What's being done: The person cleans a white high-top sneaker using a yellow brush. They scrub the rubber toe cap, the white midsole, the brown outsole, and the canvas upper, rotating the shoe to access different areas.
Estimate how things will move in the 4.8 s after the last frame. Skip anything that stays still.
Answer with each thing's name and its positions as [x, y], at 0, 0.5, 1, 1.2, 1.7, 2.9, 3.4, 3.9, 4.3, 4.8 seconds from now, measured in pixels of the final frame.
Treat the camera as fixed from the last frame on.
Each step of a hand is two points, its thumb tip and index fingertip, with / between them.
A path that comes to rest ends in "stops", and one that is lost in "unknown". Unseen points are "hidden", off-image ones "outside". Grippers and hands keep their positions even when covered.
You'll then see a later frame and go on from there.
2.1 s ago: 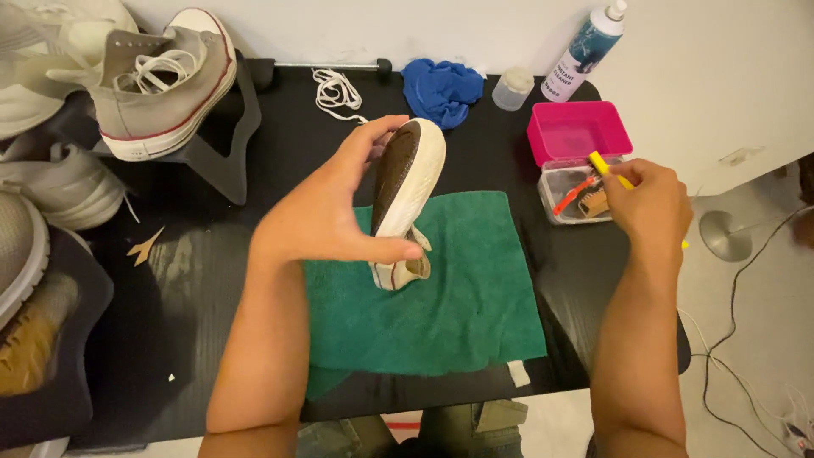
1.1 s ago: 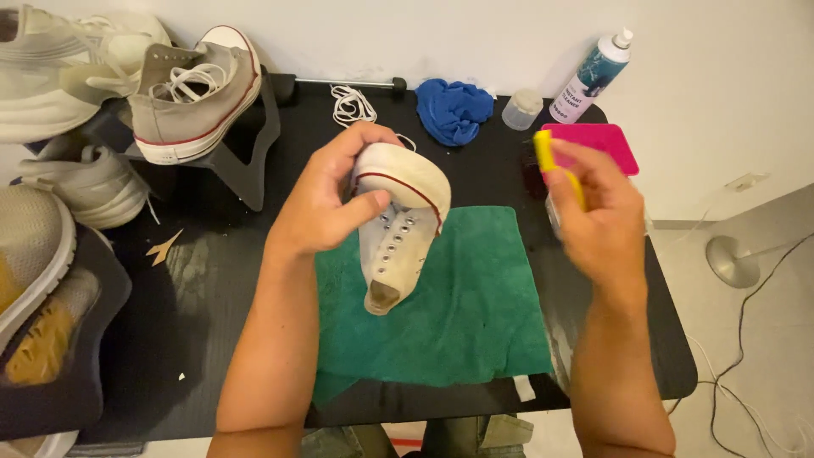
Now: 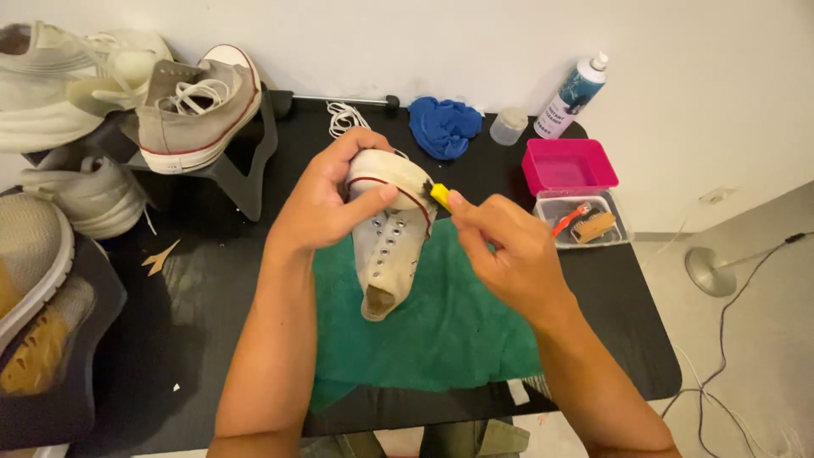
white canvas sneaker without laces: [390, 232] [393, 237] [404, 246] [405, 261] [401, 260] [395, 256] [393, 258] [391, 268] stops
yellow brush with black bristles: [483, 226] [496, 227] [512, 217] [505, 214] [519, 199] [519, 179] [534, 172] [497, 192] [502, 192] [519, 185]
left hand: [397, 194]/[393, 160] [405, 206]/[403, 168] [434, 210]/[423, 183] [447, 221]/[442, 194] [449, 214]/[432, 188] [433, 211]/[416, 188] [439, 217]/[420, 189] [435, 225]/[429, 197] [436, 228]/[444, 197] [447, 231]/[441, 203]
right hand: [459, 214]/[446, 210] [472, 216]/[453, 209] [497, 221]/[462, 200] [465, 227]/[432, 200] [471, 208]/[438, 192] [450, 201]/[443, 195] [474, 195]/[436, 185] [433, 217]/[423, 210] [448, 208]/[455, 227] [454, 213]/[447, 220]

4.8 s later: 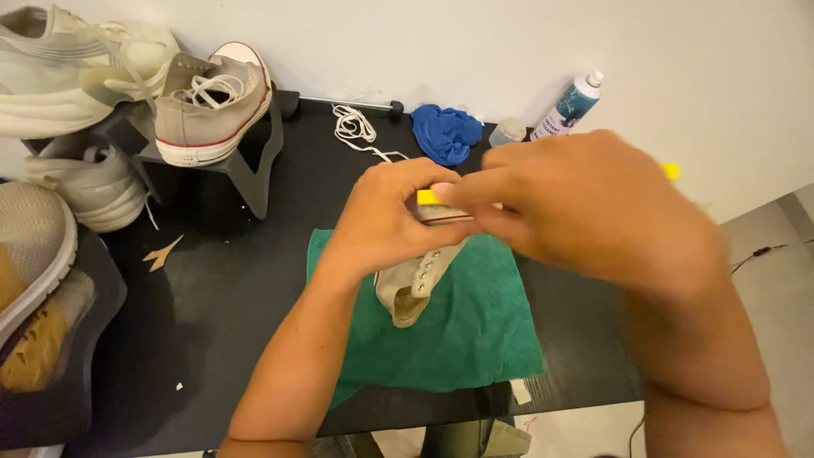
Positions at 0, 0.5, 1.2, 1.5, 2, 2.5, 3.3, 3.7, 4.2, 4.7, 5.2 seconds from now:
white canvas sneaker without laces: [417, 265] [408, 242] [397, 266] [379, 281] [383, 276] [379, 272] [371, 266] stops
yellow brush with black bristles: [541, 184] [505, 202] [480, 207] [462, 205] [451, 237] [444, 239] [434, 263] [432, 261] [431, 268] [432, 272] [433, 287]
left hand: [470, 226]/[464, 200] [424, 215]/[421, 171] [388, 177]/[412, 176] [364, 190]/[389, 188] [371, 186]/[386, 188] [358, 181]/[381, 186] [348, 175]/[380, 179] [345, 174]/[379, 178] [346, 175]/[381, 178] [349, 174]/[377, 187] [348, 175]/[382, 180]
right hand: [478, 210]/[469, 216] [474, 200]/[460, 191] [449, 201]/[438, 195] [441, 201]/[429, 198] [434, 238]/[431, 247] [422, 242]/[427, 248] [409, 266]/[409, 271] [406, 263]/[409, 269] [409, 275]/[407, 279] [419, 278]/[400, 277] [414, 302]/[416, 306]

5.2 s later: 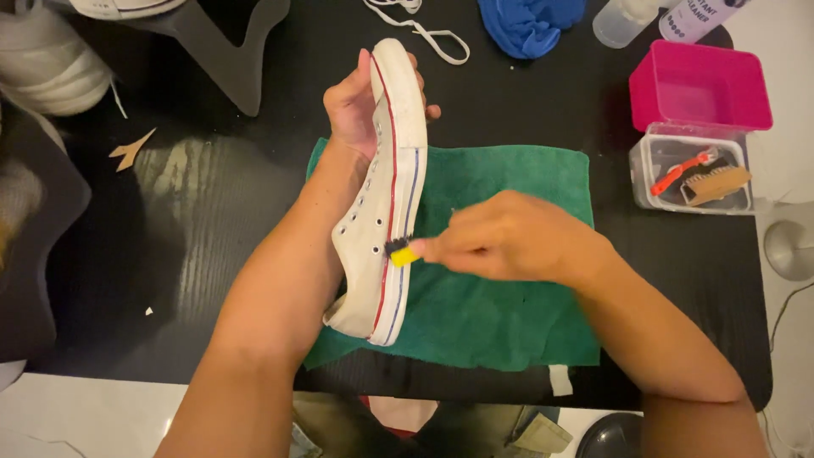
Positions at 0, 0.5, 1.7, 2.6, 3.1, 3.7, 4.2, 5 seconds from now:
yellow brush with black bristles: [464, 239] [463, 213] [457, 289] [464, 267] [470, 217] [474, 194] [476, 195] [461, 265]
right hand: [434, 256]/[437, 261] [435, 223]/[425, 217] [431, 306]/[426, 314] [437, 289]/[431, 289] [440, 228]/[443, 226] [446, 184]/[440, 189] [447, 188]/[448, 194] [443, 273]/[411, 267]

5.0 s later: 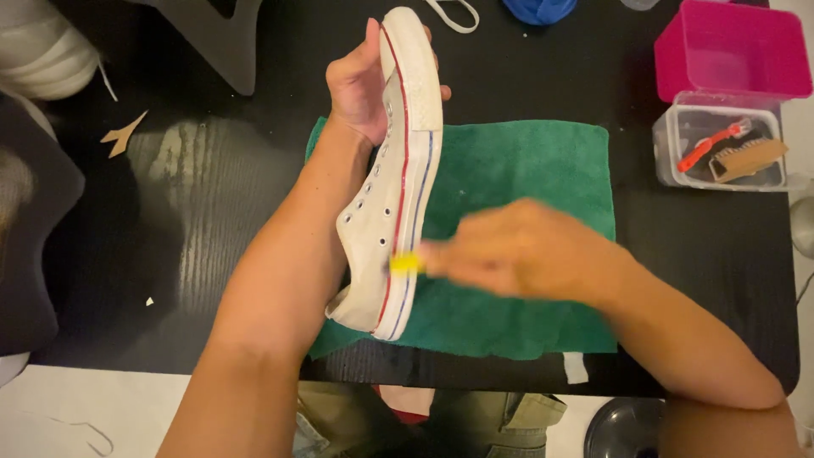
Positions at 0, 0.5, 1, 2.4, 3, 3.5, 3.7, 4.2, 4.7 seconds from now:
white canvas sneaker without laces: [394, 178] [392, 183] [389, 182] [392, 181] [391, 180] [397, 179] [400, 181] [413, 178] [435, 182]
yellow brush with black bristles: [471, 252] [495, 168] [488, 185] [467, 275] [466, 289] [460, 325] [475, 308] [522, 227] [550, 188]
left hand: [372, 23]/[433, 41] [372, 29]/[433, 44] [367, 27]/[427, 44] [370, 32]/[414, 32] [371, 32]/[420, 36] [378, 45]/[414, 39] [382, 49]/[406, 38] [402, 34]/[435, 42] [472, 48]/[455, 68]
right hand: [451, 261]/[417, 255] [462, 169]/[461, 170] [453, 197]/[460, 195] [444, 299]/[418, 294] [449, 311]/[412, 311] [448, 349]/[408, 347] [460, 338]/[412, 324] [498, 240]/[481, 221] [496, 209]/[551, 208]

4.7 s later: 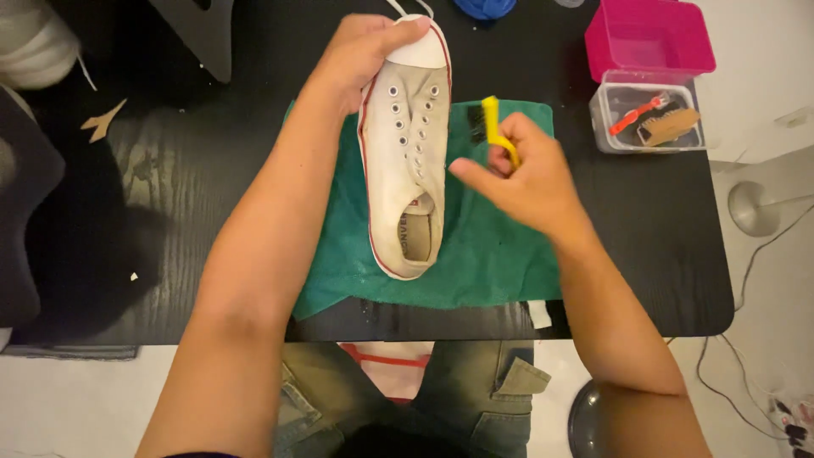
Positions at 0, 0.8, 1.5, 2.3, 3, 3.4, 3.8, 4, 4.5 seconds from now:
white canvas sneaker without laces: [404, 150] [451, 103] [419, 58] [446, 91] [437, 106] [436, 109] [438, 110] [437, 108] [443, 98]
yellow brush with black bristles: [502, 142] [524, 145] [674, 110] [691, 112] [550, 28] [520, 97] [527, 97] [524, 93] [537, 88]
left hand: [427, 26]/[415, 48] [408, 163]/outside [443, 176]/[409, 92] [459, 178]/[410, 91] [455, 183]/[394, 100] [459, 185]/[397, 98] [456, 185]/[394, 98] [452, 188]/[393, 96] [457, 198]/[399, 91]
right hand: [459, 166]/[504, 159] [485, 149]/[522, 129] [666, 94]/[663, 93] [681, 92]/[675, 90] [522, 10]/outside [482, 99]/[481, 101] [487, 112]/[476, 109] [480, 105]/[480, 103] [503, 96]/[502, 104]

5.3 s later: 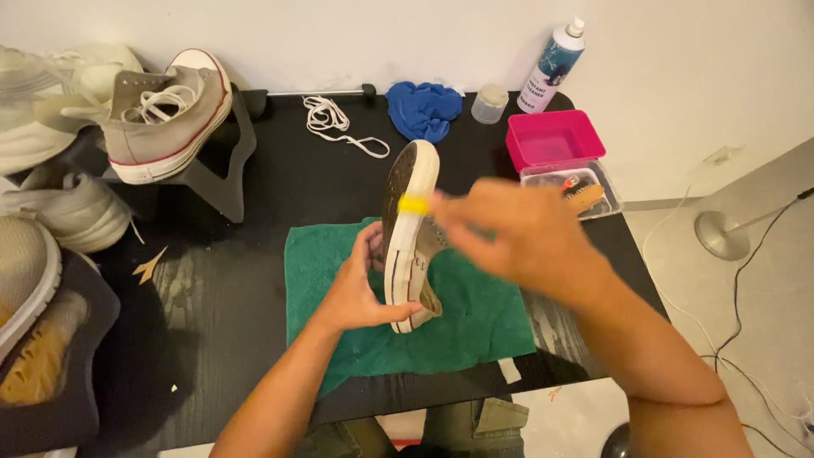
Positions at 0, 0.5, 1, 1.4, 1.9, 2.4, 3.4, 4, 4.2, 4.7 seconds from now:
white canvas sneaker without laces: [412, 238] [421, 255] [410, 259] [420, 272] [409, 272] [400, 272] [362, 257] [337, 234] [354, 244] [370, 253]
yellow brush with black bristles: [473, 216] [507, 187] [509, 192] [502, 206] [480, 206] [480, 229] [430, 197] [390, 239] [403, 215] [434, 229]
left hand: [419, 316]/[382, 225] [419, 330]/[402, 232] [398, 327]/[407, 251] [391, 325]/[406, 276] [396, 279]/[391, 236] [390, 266]/[388, 236] [356, 244]/[361, 232] [329, 234]/[333, 222] [346, 246]/[347, 218] [364, 243]/[363, 226]
right hand: [447, 226]/[440, 225] [475, 190]/[471, 182] [481, 193]/[475, 185] [468, 204]/[464, 189] [446, 205]/[440, 191] [443, 222]/[442, 221] [411, 196]/[407, 190] [388, 242]/[380, 235] [400, 218]/[396, 216] [430, 230]/[424, 225]

